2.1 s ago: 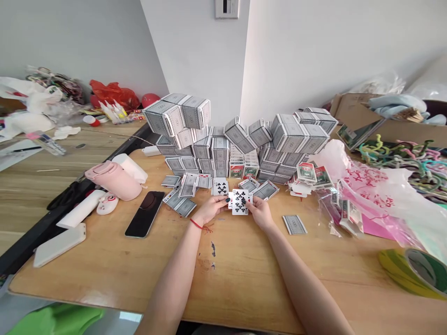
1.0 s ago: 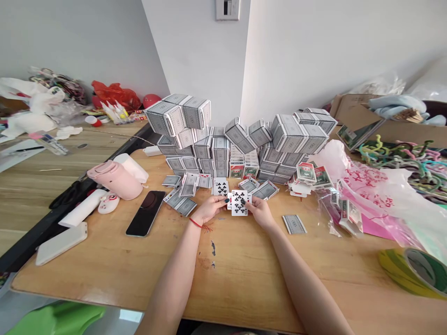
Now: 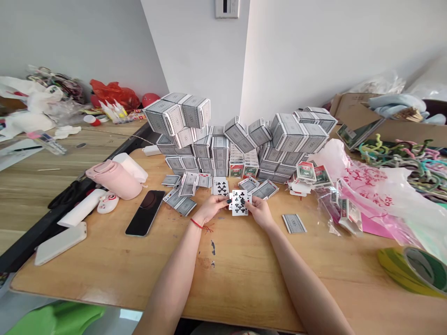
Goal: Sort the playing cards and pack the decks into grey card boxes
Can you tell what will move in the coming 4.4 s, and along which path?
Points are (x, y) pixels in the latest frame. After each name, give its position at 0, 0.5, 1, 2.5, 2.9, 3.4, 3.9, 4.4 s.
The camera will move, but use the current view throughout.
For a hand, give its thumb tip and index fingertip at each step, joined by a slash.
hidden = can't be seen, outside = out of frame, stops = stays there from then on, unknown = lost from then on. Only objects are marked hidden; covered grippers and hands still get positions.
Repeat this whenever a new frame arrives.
left hand: (231, 204)/(235, 201) (233, 203)/(235, 200) (236, 203)/(232, 203) (232, 198)/(229, 210) (233, 198)/(232, 204) stops

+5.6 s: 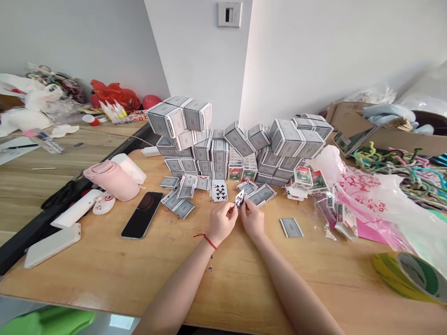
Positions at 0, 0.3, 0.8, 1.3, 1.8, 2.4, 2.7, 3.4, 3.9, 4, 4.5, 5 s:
pair of black-suited playing cards: (240, 199) (240, 200) (243, 204) (245, 206) (245, 203) (239, 204) (239, 205) (230, 213) (231, 214) (231, 214) (229, 213) (235, 203)
left hand: (236, 209)/(237, 213) (234, 208)/(235, 212) (238, 213)/(239, 216) (242, 215)/(241, 221) (237, 211)/(240, 213) (233, 205)/(235, 209) (232, 206)/(235, 208) (236, 206)/(239, 202) (239, 207)/(237, 202) (238, 207)/(237, 202) (234, 203)/(236, 200) (231, 202)/(230, 199)
right hand: (244, 205)/(240, 207) (245, 203)/(243, 200) (248, 202)/(246, 205) (249, 202)/(247, 205) (254, 199)/(250, 206) (246, 202)/(240, 202) (245, 202)/(240, 211) (235, 210)/(230, 216) (235, 211)/(234, 220) (234, 210)/(236, 220) (233, 213)/(232, 221) (241, 206)/(235, 207)

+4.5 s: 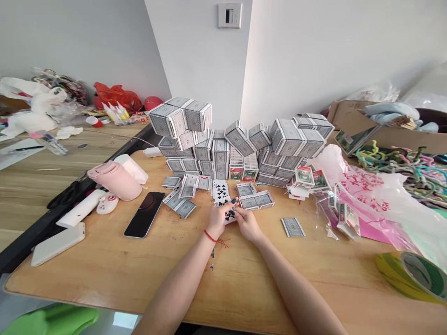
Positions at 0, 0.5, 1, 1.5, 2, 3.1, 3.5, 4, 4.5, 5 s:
pair of black-suited playing cards: (230, 212) (236, 203) (235, 207) (237, 208) (237, 211) (234, 213) (235, 212) stops
left hand: (235, 202)/(237, 200) (232, 202)/(232, 199) (231, 203)/(231, 202) (231, 203)/(234, 198) (231, 204)/(235, 200) (232, 202)/(235, 199) (234, 201)/(237, 204) (237, 204)/(238, 209) (238, 203)/(236, 209) (237, 200)/(236, 200)
right hand: (234, 212)/(234, 220) (242, 205)/(236, 207) (246, 202)/(240, 199) (245, 204)/(243, 200) unknown

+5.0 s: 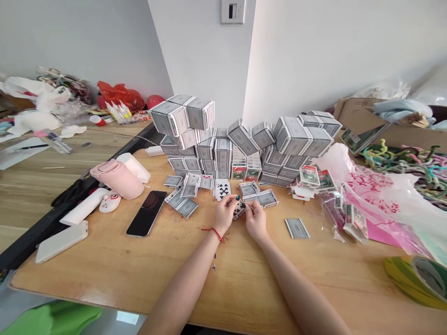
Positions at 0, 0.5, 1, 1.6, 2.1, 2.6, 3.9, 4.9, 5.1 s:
pair of black-suited playing cards: (239, 209) (242, 196) (240, 208) (240, 206) (240, 206) (238, 209) stops
left hand: (239, 200)/(239, 200) (235, 199)/(233, 199) (234, 201)/(238, 201) (234, 201)/(238, 200) (234, 201)/(238, 197) (232, 204)/(236, 202) (229, 202)/(234, 207) (239, 203)/(238, 200) (237, 203)/(237, 202)
right hand: (246, 205)/(245, 207) (250, 201)/(252, 199) (246, 203)/(244, 205) (246, 202)/(247, 204) (246, 203)/(247, 201) (244, 204)/(244, 204) (244, 204)/(242, 205) (241, 207)/(242, 210) (240, 208)/(241, 211)

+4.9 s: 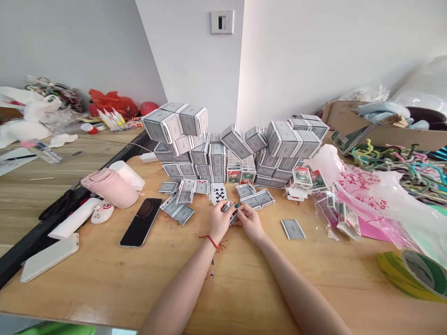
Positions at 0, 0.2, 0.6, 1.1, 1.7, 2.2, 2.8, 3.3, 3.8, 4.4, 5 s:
left hand: (235, 207)/(234, 205) (234, 207)/(233, 206) (231, 204)/(233, 208) (234, 207)/(235, 211) (232, 205)/(233, 208) (231, 204)/(233, 208) (234, 210)/(235, 210) (235, 211)/(233, 214) (230, 207)/(232, 206) (231, 207)/(232, 202) (236, 214)/(241, 205)

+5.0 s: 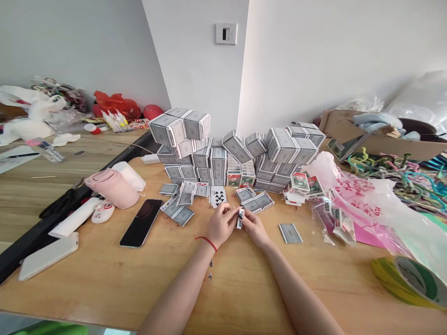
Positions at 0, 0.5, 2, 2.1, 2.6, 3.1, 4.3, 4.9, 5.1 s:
left hand: (235, 216)/(240, 208) (223, 209)/(223, 205) (241, 227)/(236, 226) (238, 226)/(233, 226) (234, 229)/(231, 229) (235, 227)/(232, 229) (237, 227)/(238, 227) (236, 213)/(238, 212) (238, 217)/(242, 213)
right hand: (242, 217)/(240, 220) (248, 211)/(241, 211) (247, 211)/(247, 216) (247, 211)/(247, 216) (241, 216)/(242, 218) (239, 219)/(243, 220) (239, 219)/(237, 209) (237, 221)/(244, 204) (238, 223)/(243, 206)

